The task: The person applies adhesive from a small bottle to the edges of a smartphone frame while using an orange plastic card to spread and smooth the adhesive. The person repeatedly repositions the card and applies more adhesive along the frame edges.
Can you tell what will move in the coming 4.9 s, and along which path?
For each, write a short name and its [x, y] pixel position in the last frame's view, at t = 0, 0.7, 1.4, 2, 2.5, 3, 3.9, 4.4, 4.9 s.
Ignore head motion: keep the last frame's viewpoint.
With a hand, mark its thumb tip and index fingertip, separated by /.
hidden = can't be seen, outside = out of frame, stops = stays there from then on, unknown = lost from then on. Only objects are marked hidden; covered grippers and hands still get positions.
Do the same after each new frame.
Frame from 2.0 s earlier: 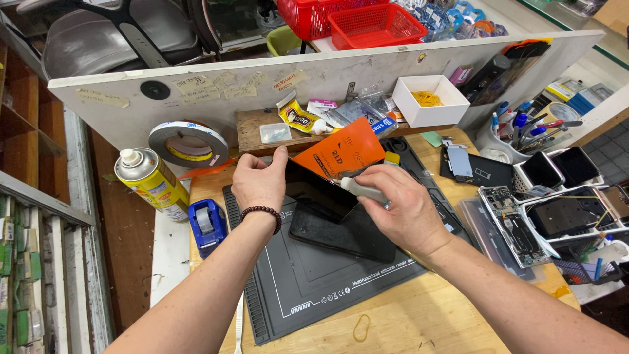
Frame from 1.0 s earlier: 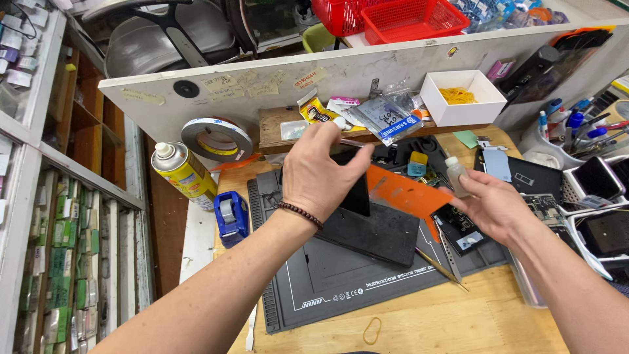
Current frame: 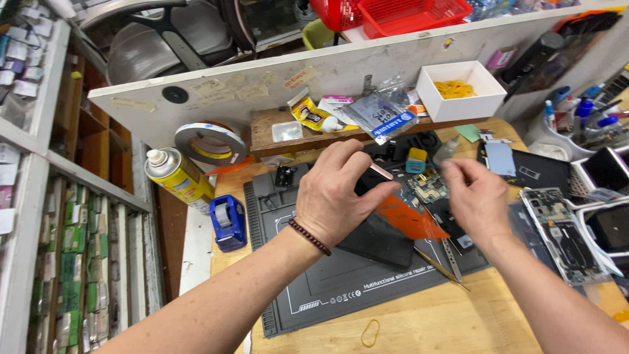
black-screen smartphone: [370, 181] [367, 181] [364, 180] [363, 176] [361, 182] [360, 179] [356, 187] stops
orange plastic card: [408, 218] [388, 225] [385, 228] [394, 240] [391, 245] [388, 240] [391, 252] [386, 241] [382, 251]
left hand: [393, 189]/[367, 162] [370, 193]/[363, 170] [382, 176]/[362, 166] [380, 168]/[358, 167] [379, 176]/[356, 173] [376, 174]/[355, 173] [373, 184]/[350, 182] stops
right hand: [445, 168]/[448, 165] [385, 201]/[392, 198] [386, 201]/[390, 199] [376, 199]/[382, 194] [379, 200]/[383, 199] [375, 206]/[377, 203] [373, 210]/[382, 210] [380, 210]/[383, 207] [372, 216]/[374, 209]

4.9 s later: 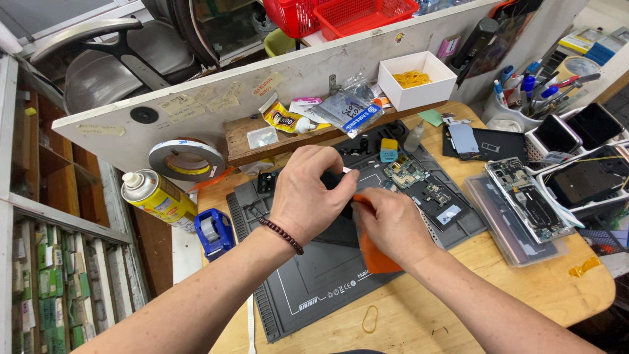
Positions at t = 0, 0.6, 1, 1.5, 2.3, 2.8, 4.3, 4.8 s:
orange plastic card: [371, 240] [374, 242] [382, 245] [378, 242] [378, 241] [377, 242] [386, 223] [387, 223]
left hand: [353, 174]/[334, 175] [353, 179]/[336, 180] [355, 177]/[335, 179] [354, 179]/[334, 179] [354, 181]/[334, 181] [354, 178]/[334, 179] [371, 144]/[353, 144] [373, 142]/[355, 145]
right hand: [356, 208]/[357, 201] [356, 210]/[362, 207] [357, 209]/[363, 205] [356, 209]/[363, 207] [357, 212]/[366, 210] [357, 210]/[364, 208] [379, 187]/[374, 189] [378, 188]/[374, 191]

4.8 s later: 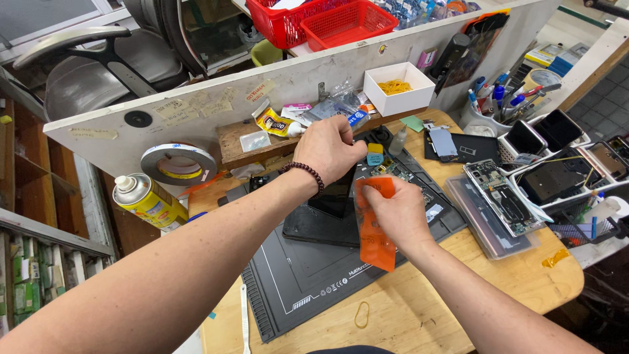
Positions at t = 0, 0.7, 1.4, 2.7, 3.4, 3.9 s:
black-screen smartphone: [335, 187] [335, 186] [334, 186] [333, 192] [328, 191] [319, 194]
orange plastic card: [375, 222] [378, 219] [375, 223] [367, 236] [382, 193] [367, 187]
small translucent adhesive bottle: [398, 142] [398, 142] [398, 142] [398, 142] [402, 141] [398, 174]
left hand: [361, 145]/[344, 148] [360, 144]/[345, 146] [361, 144]/[346, 145] [361, 150]/[345, 146] [328, 150]/[309, 151] [309, 152]/[291, 155]
right hand: [366, 189]/[363, 192] [370, 181]/[369, 184] [363, 188]/[360, 184] [347, 203]/[353, 199] [393, 146]/[404, 136] [388, 186]/[398, 155]

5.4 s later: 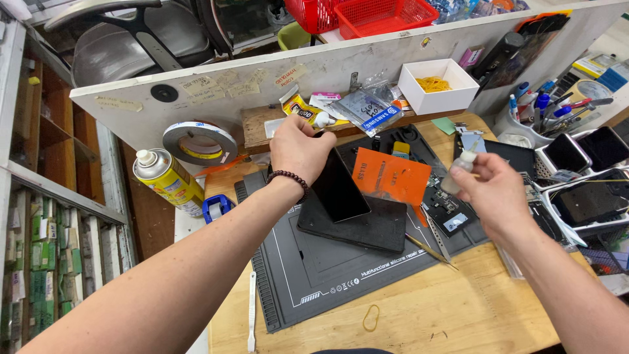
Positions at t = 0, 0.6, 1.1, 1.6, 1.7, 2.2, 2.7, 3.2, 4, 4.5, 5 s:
black-screen smartphone: [335, 181] [359, 185] [359, 191] [356, 192] [357, 192] [354, 191] [355, 192] [354, 192] [353, 198] stops
orange plastic card: [391, 177] [401, 196] [394, 233] [384, 224] [381, 223] [379, 198] [376, 196] [376, 229] [381, 246] [387, 251] [388, 251]
small translucent adhesive bottle: [458, 173] [428, 142] stops
left hand: [327, 136]/[309, 139] [379, 158]/[360, 146] [383, 154]/[364, 147] [382, 152]/[366, 149] [383, 151]/[368, 148] [383, 151]/[366, 149] [378, 156]/[364, 155] [378, 155]/[361, 153] [377, 159]/[361, 159] stops
right hand: [455, 171]/[459, 158] [421, 151]/[436, 135] [381, 203]/[378, 198] [370, 192]/[370, 191] [373, 192]/[371, 194] [369, 197]/[374, 194] [365, 200]/[372, 198] [369, 200]/[370, 202] [365, 204]/[370, 200] [365, 206]/[371, 204] [365, 207]/[370, 205]

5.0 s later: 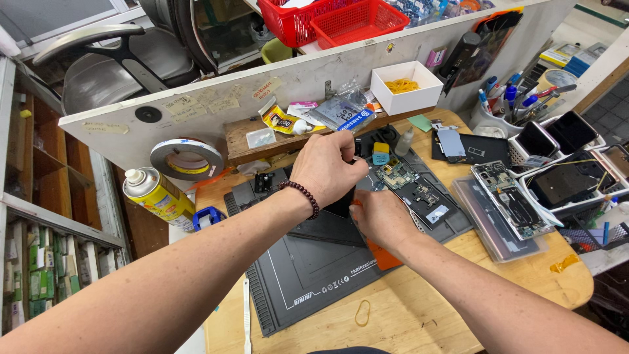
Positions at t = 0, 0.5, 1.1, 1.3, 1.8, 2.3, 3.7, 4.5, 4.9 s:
black-screen smartphone: [340, 199] [341, 199] [339, 199] [339, 200] [340, 199] [339, 198] [338, 189] [346, 189] [349, 185]
orange plastic card: [378, 248] [373, 242] [359, 251] [360, 254] [370, 256] [364, 252] [369, 232] [411, 166] [397, 165]
left hand: [360, 163]/[345, 162] [360, 160]/[344, 160] [358, 160]/[341, 159] [357, 162]/[341, 161] [357, 162]/[341, 162] [358, 160]/[341, 159] [361, 160]/[341, 159] [338, 163]/[347, 158] [342, 165]/[350, 156]
right hand: [352, 207]/[357, 206] [357, 208]/[357, 209] [351, 213]/[354, 212] [350, 211]/[354, 206] [352, 213]/[355, 210] [355, 211]/[355, 211] [370, 191]/[379, 191] [380, 133]/[383, 129] [365, 131]/[367, 126]

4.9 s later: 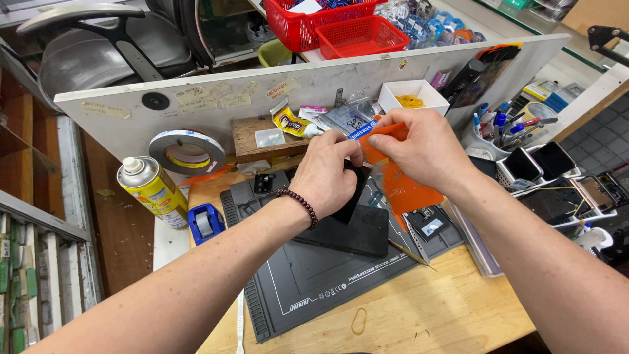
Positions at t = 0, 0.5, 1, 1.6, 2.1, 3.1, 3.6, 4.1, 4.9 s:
black-screen smartphone: [352, 193] [351, 185] [344, 188] [357, 203] [359, 189] [361, 195] [351, 196] [348, 203] [338, 202]
orange plastic card: [402, 177] [380, 169] [347, 133] [365, 143] [347, 147] [379, 179] [385, 210] [391, 236] [374, 240]
left hand: [346, 172]/[355, 164] [334, 165]/[322, 146] [334, 160]/[330, 157] [369, 177]/[363, 169] [347, 179]/[355, 164] [361, 191]/[354, 173] [361, 203]/[347, 179] [359, 211]/[351, 192] [347, 214]/[336, 191]
right hand: [374, 140]/[375, 136] [343, 145]/[348, 137] [336, 149]/[340, 119] [351, 200]/[359, 162] [352, 202]/[354, 190] [384, 220]/[378, 202] [386, 208]/[383, 195] [393, 229]/[387, 215] [361, 224]/[362, 220]

